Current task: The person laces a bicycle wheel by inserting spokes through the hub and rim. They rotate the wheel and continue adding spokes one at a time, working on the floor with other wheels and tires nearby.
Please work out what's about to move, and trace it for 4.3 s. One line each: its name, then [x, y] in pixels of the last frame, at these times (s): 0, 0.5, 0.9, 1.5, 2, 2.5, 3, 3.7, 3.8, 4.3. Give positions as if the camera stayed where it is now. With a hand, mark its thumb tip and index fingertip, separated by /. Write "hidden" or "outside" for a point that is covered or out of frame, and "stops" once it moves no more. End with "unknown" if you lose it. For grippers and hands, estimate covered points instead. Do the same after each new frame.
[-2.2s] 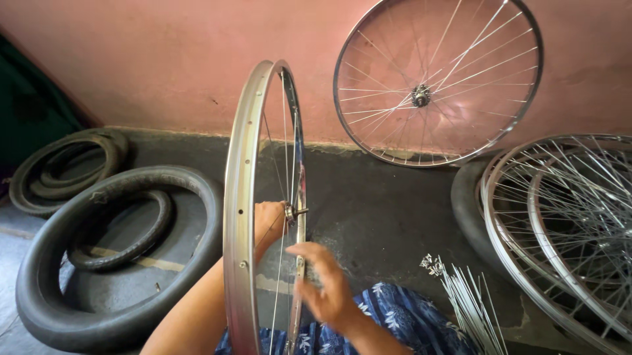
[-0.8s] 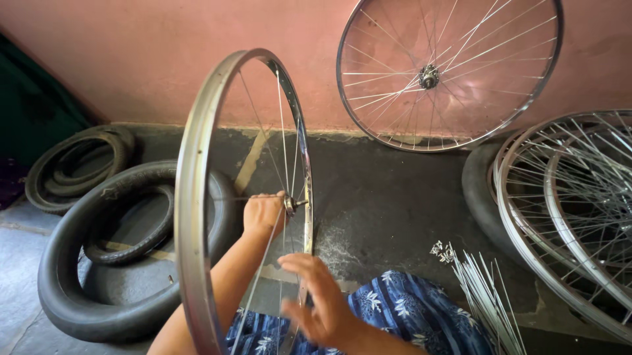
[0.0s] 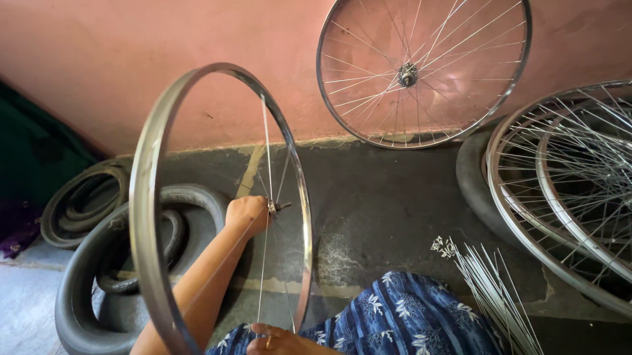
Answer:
partly laced silver bicycle wheel: [249, 207] [269, 214] [287, 209] [259, 219] [257, 219] [256, 220] [263, 223] [274, 225] stops
thin metal spoke: hidden hidden hidden hidden hidden hidden [532, 290] [350, 250] [348, 259] [379, 254]
left hand: [266, 211]/[262, 213] [275, 214]/[273, 218] [277, 215]/[271, 219] [275, 223]/[274, 215] [278, 222]/[276, 222] [276, 223]/[276, 221] [283, 227]/[282, 217] [289, 223]/[286, 217] stops
right hand: [258, 341]/[256, 336] [286, 334]/[287, 336] [286, 315]/[285, 313] [307, 281]/[305, 282] [475, 290]/[503, 274] [512, 299]/[522, 298] [529, 283]/[529, 281] [353, 244]/[359, 237] [347, 254]/[354, 246] [386, 240]/[394, 235]

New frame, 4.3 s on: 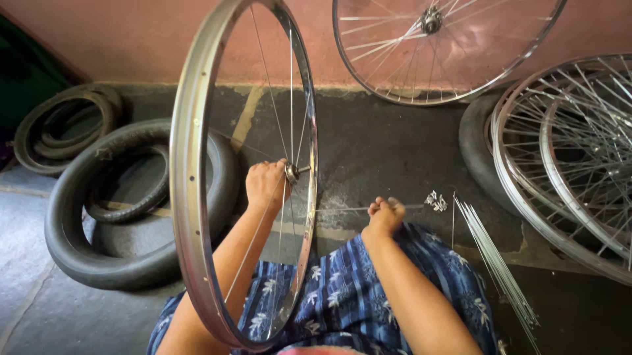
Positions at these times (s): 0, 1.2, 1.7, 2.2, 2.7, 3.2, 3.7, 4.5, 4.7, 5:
partly laced silver bicycle wheel: [271, 173] [276, 178] [277, 180] [267, 188] [264, 188] [253, 185] stops
thin metal spoke: [370, 208] hidden [338, 217] [337, 214] [336, 222] [215, 244] [212, 222] [220, 219] [262, 203] [335, 164]
left hand: [286, 171]/[284, 165] [290, 180]/[290, 176] [287, 181]/[290, 154] [277, 215]/[254, 192] [297, 240]/[294, 236] [164, 246]/[171, 243] [139, 242]/[146, 236] [164, 236]/[166, 233] [200, 216]/[203, 214] [268, 210]/[255, 195]
right hand: [378, 196]/[387, 192] [304, 186]/[302, 158] [303, 192]/[297, 163] [298, 194]/[292, 170] [297, 195]/[290, 172] [293, 192]/[286, 170] stops

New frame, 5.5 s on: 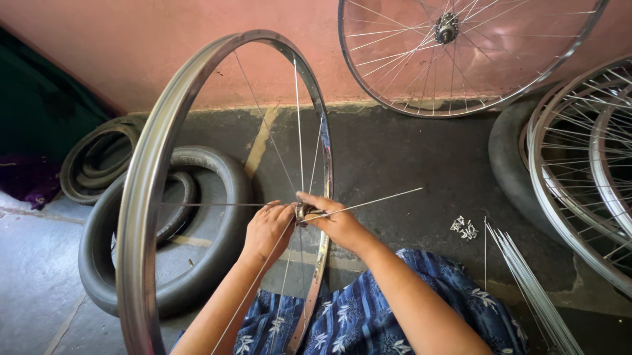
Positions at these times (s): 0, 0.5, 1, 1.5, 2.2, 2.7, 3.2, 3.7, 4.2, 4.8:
partly laced silver bicycle wheel: [267, 210] [275, 211] [284, 213] [272, 213] [268, 211] [269, 211] [280, 204] [285, 207] [286, 206] [287, 197]
thin metal spoke: [361, 204] [368, 202] [373, 189] [366, 190] [379, 190] [362, 210] [253, 219] [277, 187] [284, 169] [293, 169]
left hand: [295, 218]/[297, 204] [297, 219]/[299, 204] [302, 221]/[305, 207] [297, 219]/[298, 205] [295, 219]/[294, 203] [296, 218]/[296, 204] [308, 214]/[306, 203] [309, 208]/[311, 203] [281, 190]/[278, 173] [246, 247]/[245, 214]
right hand: [305, 220]/[301, 193] [328, 219]/[330, 213] [345, 203]/[348, 204] [337, 199]/[341, 205] [347, 194]/[349, 202] [326, 218]/[335, 217] [281, 229]/[257, 210] [279, 193]/[286, 185] [288, 161]/[283, 166] [301, 151]/[297, 152]

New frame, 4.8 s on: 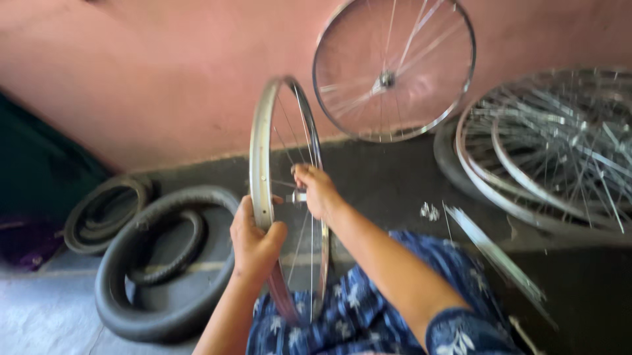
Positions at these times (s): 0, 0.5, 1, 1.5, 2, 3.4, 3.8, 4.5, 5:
partly laced silver bicycle wheel: [294, 198] [292, 191] [301, 200] [293, 201] [287, 198] [282, 202] [285, 201] [281, 200] [287, 200]
thin metal spoke: [292, 184] [292, 221] [288, 200] [277, 218] [266, 228] [265, 245] [268, 243] [262, 245] [269, 243]
left hand: [275, 224]/[271, 200] [280, 263]/[252, 234] [277, 220]/[283, 187] [259, 239]/[269, 230] [228, 263]/[223, 265] [222, 304]/[207, 300] [229, 304]/[210, 296] [222, 305]/[206, 301] [239, 291]/[227, 287]
right hand: [297, 169]/[294, 171] [294, 183]/[291, 184] [291, 204]/[288, 204] [278, 216]/[276, 217] [327, 223]/[323, 214] [311, 248]/[296, 222] [311, 248]/[296, 220] [318, 230]/[305, 216] [425, 213]/[425, 213]

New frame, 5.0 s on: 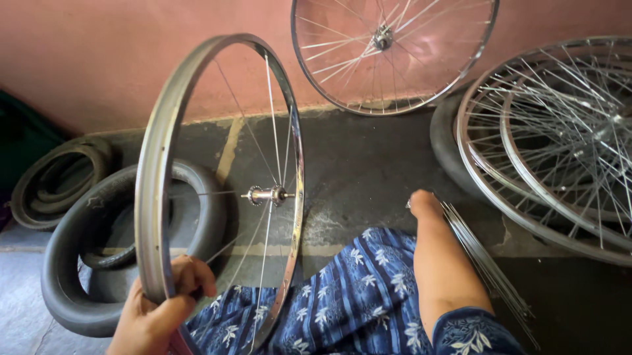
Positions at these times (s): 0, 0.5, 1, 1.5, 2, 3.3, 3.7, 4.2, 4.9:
partly laced silver bicycle wheel: [250, 195] [264, 191] [266, 188] [268, 194] [277, 199] [268, 211] [264, 214] stops
thin metal spoke: [226, 247] [255, 260] [266, 242] hidden hidden hidden hidden hidden hidden
small metal spoke nipple: hidden hidden [410, 172] hidden hidden [346, 256] [325, 250] [320, 250] [324, 247]
left hand: [186, 307]/[171, 301] [211, 305]/[203, 297] [248, 257]/[249, 261] [298, 226]/[293, 239] [306, 247]/[319, 240] [323, 247]/[332, 242] [322, 239]/[331, 236] stops
right hand: [414, 197]/[414, 197] [413, 208]/[409, 206] [404, 172]/[405, 168] [319, 325]/[317, 318] [327, 331]/[326, 324] [349, 259]/[350, 251] [331, 252]/[330, 246] [326, 253]/[322, 248] [339, 266]/[317, 250]

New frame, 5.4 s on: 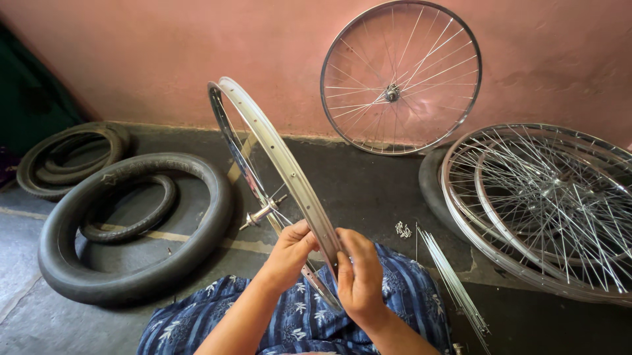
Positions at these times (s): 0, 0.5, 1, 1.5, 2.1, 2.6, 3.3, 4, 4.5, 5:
partly laced silver bicycle wheel: [276, 204] [275, 204] [277, 202] [276, 203] [276, 202] [278, 201] [278, 199] [271, 188] stops
left hand: [319, 233]/[330, 233] [313, 240]/[322, 242] [318, 236]/[327, 235] [317, 238]/[322, 236] [317, 241]/[323, 238] [316, 238]/[325, 234] [321, 237]/[329, 239] [262, 125]/[232, 71] [278, 93]/[262, 81] [274, 94]/[254, 85]
right hand: [344, 256]/[344, 232] [327, 292]/[359, 258] [326, 283]/[345, 257] [326, 282]/[345, 256] [327, 285]/[346, 262] [327, 284]/[347, 259] [328, 284]/[347, 259] [370, 210]/[383, 180] [445, 283]/[467, 276] [473, 293]/[475, 299]

